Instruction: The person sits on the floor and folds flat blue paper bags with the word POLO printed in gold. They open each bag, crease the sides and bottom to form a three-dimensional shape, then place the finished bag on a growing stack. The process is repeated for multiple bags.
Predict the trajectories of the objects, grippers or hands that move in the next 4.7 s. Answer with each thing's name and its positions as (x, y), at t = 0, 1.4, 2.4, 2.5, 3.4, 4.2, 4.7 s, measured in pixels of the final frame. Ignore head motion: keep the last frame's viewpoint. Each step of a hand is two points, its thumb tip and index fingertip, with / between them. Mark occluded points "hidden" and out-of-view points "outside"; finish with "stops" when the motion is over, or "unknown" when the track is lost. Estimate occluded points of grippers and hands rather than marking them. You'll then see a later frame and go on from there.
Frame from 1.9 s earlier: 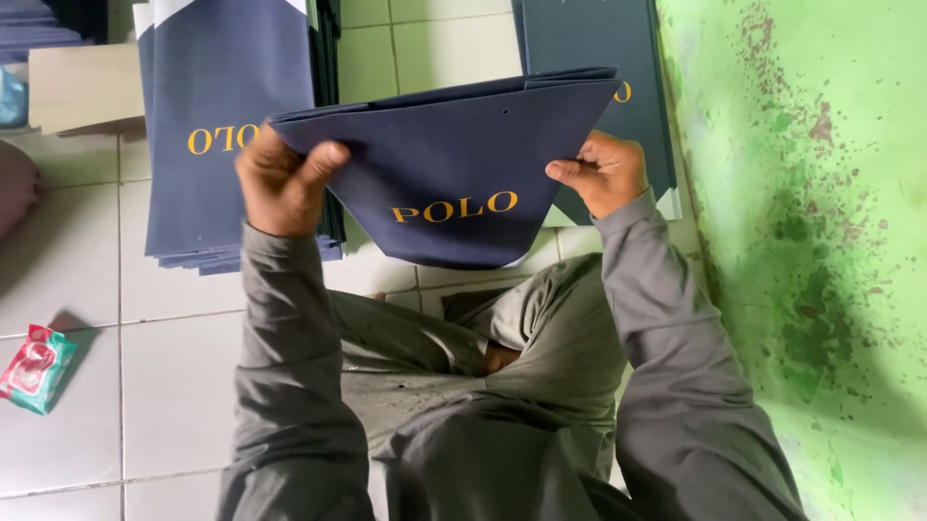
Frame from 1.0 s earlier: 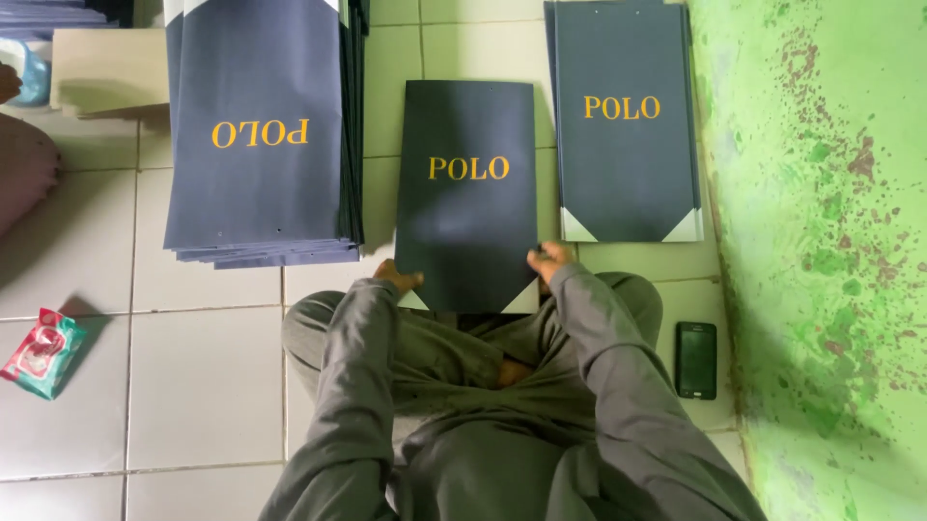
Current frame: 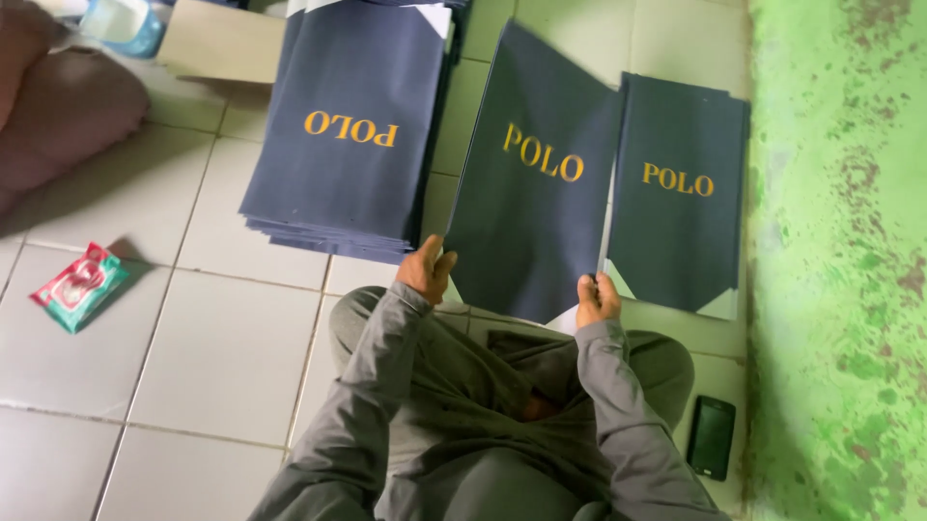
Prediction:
navy POLO paper bag: (536, 179) (355, 115) (342, 110) stops
left hand: (453, 255)/(443, 248) (265, 214)/(246, 199) (588, 292)/(581, 276) (591, 288)/(579, 269) (596, 281)/(575, 263) (598, 281)/(582, 274) (592, 284)/(576, 265)
right hand: (585, 276)/(595, 274) (404, 234)/(417, 207) (688, 298)/(700, 294) (694, 298)/(714, 294) (682, 296)/(704, 290) (684, 288)/(712, 290) (686, 299)/(706, 307)

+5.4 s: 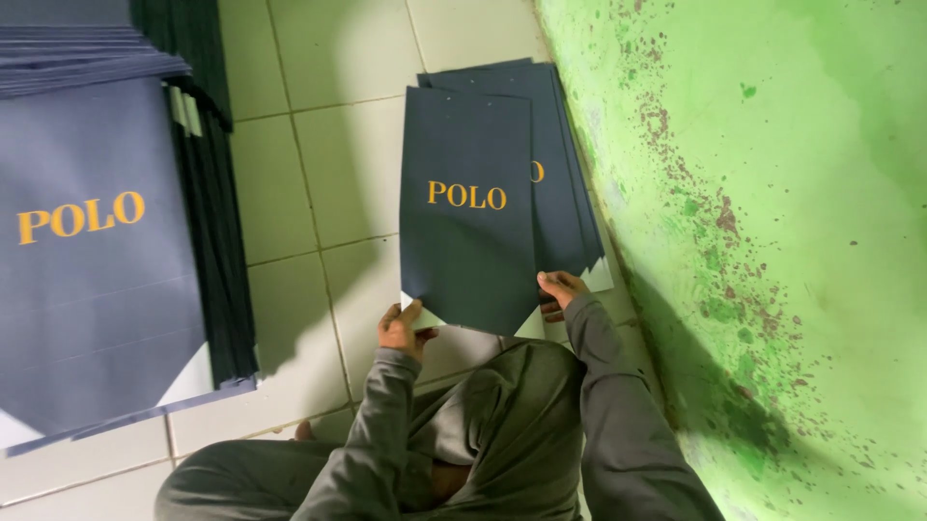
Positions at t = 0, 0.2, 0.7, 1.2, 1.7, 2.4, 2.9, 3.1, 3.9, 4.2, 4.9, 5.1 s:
navy POLO paper bag: (468, 210) (433, 225) (385, 261) (381, 288) (317, 398) (258, 472) (307, 359) (298, 375) (344, 366) (347, 313) (364, 336) (354, 348)
left hand: (420, 296)/(419, 301) (370, 319)/(372, 326) (353, 354)/(339, 356) (198, 350)/(200, 347) outside outside outside outside outside outside/(242, 459) outside/(138, 506) (169, 520)/(185, 432)
right hand: (534, 273)/(543, 277) (483, 267)/(493, 267) (449, 323)/(456, 302) (469, 323)/(473, 300) (433, 436)/(450, 415) outside (370, 509)/(423, 415) (426, 480)/(492, 408) (465, 385)/(444, 336) (447, 410)/(512, 342) (472, 391)/(510, 363) outside/(469, 421)

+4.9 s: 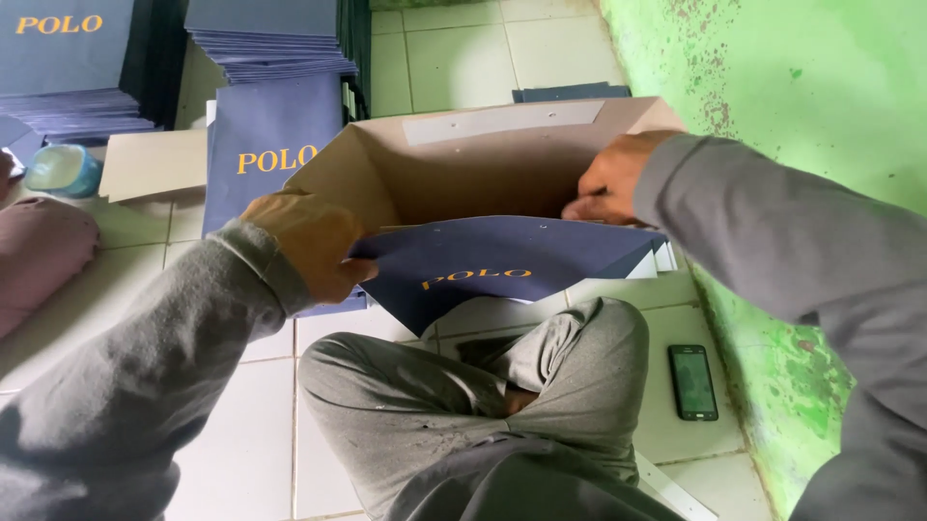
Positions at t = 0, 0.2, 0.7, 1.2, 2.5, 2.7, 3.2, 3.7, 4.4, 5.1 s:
left hand: (367, 274)/(344, 264) (367, 265)/(379, 221) (378, 262)/(406, 259) (381, 242)/(369, 251) (367, 249)/(379, 244) (354, 257)/(340, 267) (446, 296)/(407, 206) (452, 286)/(425, 226) (443, 267)/(441, 277) (429, 263)/(432, 262)
right hand: (568, 216)/(593, 218) (580, 267)/(566, 229) (613, 227)/(574, 222) (642, 218)/(588, 213) (607, 252)/(557, 233) (610, 253)/(570, 230) (591, 226)/(554, 215) (541, 288)/(543, 214) (535, 266)/(551, 260) (560, 243)/(574, 245)

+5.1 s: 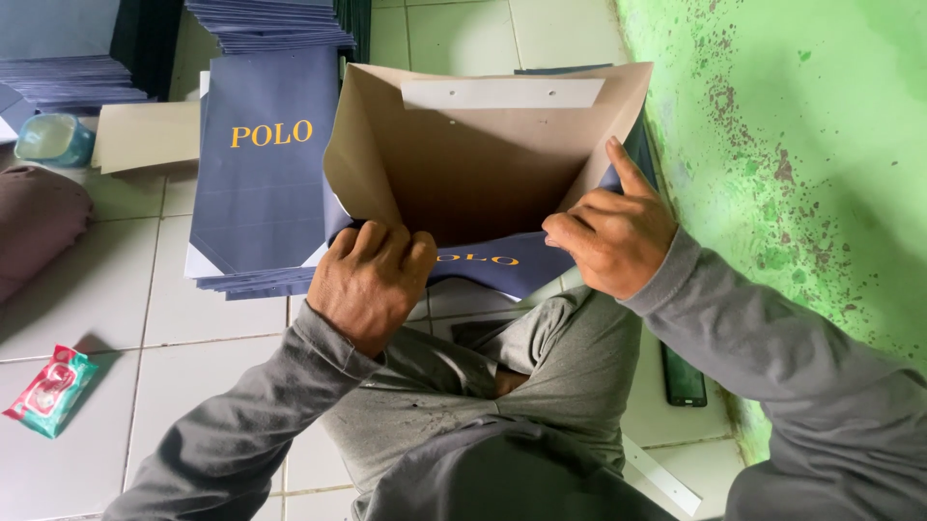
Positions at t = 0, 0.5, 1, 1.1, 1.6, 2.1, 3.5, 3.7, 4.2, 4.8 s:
navy POLO paper bag: (478, 181) (454, 176) (462, 184) (466, 179) (520, 170) (521, 191) (509, 198) (510, 199) (500, 209) (514, 216)
left hand: (411, 245)/(415, 245) (489, 258)/(525, 248) (441, 304)/(456, 307) (425, 298)/(434, 305) (480, 235)/(476, 201) (530, 255)/(524, 240) (499, 250)/(500, 252) (502, 252)/(500, 254) (433, 197)/(345, 149) (464, 197)/(359, 158)
right hand: (546, 229)/(560, 231) (563, 105)/(566, 123) (587, 107)/(547, 110) (621, 124)/(563, 115) (574, 110)/(547, 127) (408, 121)/(440, 121) (413, 145)/(415, 118) (398, 172)/(399, 144) (370, 172)/(382, 149) (369, 171)/(385, 172)

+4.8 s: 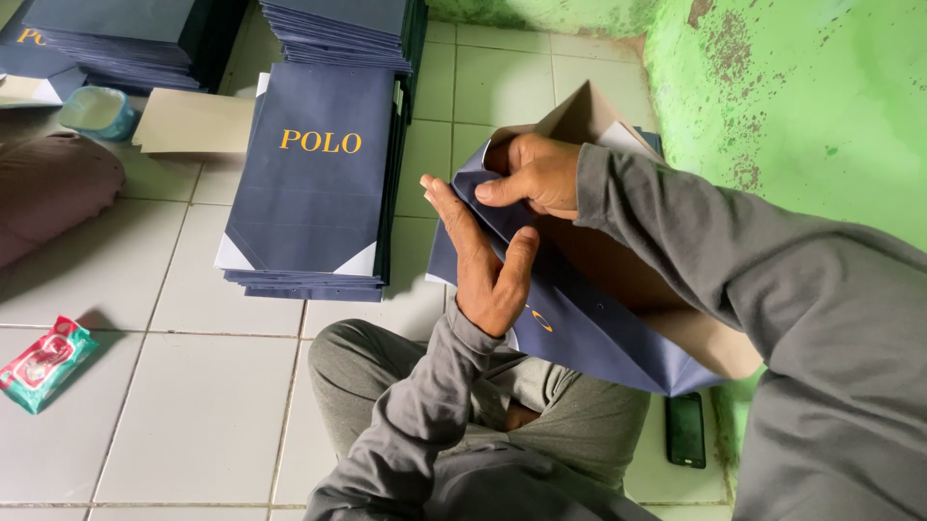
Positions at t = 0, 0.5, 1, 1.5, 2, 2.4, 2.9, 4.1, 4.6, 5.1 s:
navy POLO paper bag: (579, 258) (586, 270) (518, 237) (548, 199) (521, 184) (530, 209) (531, 207) (546, 218) (537, 212) (533, 212)
left hand: (530, 232)/(436, 182) (507, 244)/(420, 185) (439, 164)/(439, 160) (601, 210)/(547, 173) (459, 191)/(456, 190) (449, 188)/(441, 188) (449, 178)/(455, 181) (525, 269)/(508, 210) (511, 264)/(512, 266) (480, 255)/(469, 270)
right hand: (453, 196)/(463, 199) (440, 208)/(465, 212) (599, 133)/(552, 127) (629, 172)/(632, 173) (645, 211)/(613, 185) (650, 219)/(630, 203) (646, 197)/(626, 175) (624, 245)/(609, 223) (565, 273)/(566, 265) (584, 281)/(608, 279)

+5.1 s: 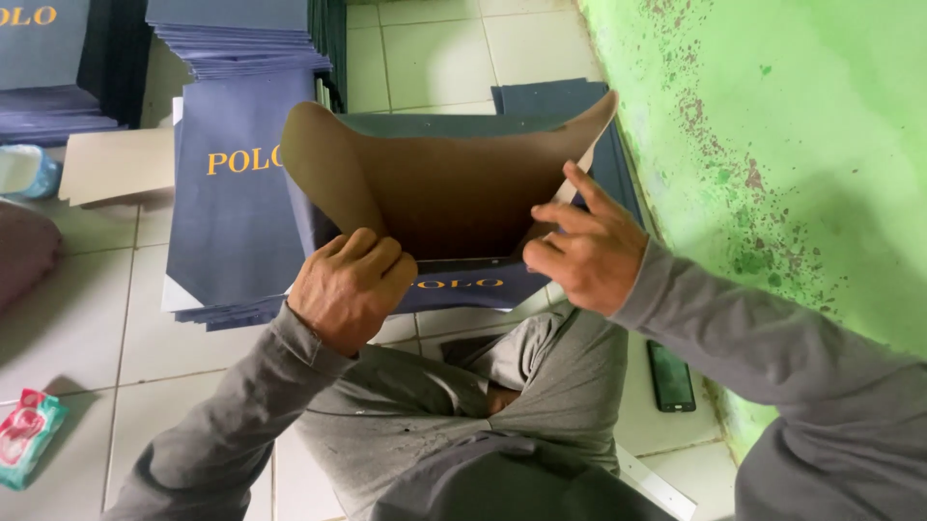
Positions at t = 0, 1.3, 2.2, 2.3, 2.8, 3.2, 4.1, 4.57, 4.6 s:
navy POLO paper bag: (452, 200) (454, 190) (487, 175) (491, 174) (523, 183) (528, 192) (491, 184) stops
left hand: (403, 256)/(397, 273) (500, 285)/(511, 277) (505, 257)/(524, 196) (489, 258)/(516, 209) (464, 271)/(492, 255) (463, 283)/(494, 278) (431, 260)/(416, 235) (413, 272)/(396, 250) (414, 276)/(403, 243)
right hand: (519, 261)/(543, 255) (560, 154)/(584, 154) (587, 232)/(584, 245) (604, 232)/(587, 251) (573, 294)/(549, 216) (569, 284)/(563, 269) (571, 287)/(539, 176) (536, 312)/(524, 207) (534, 310)/(522, 206)

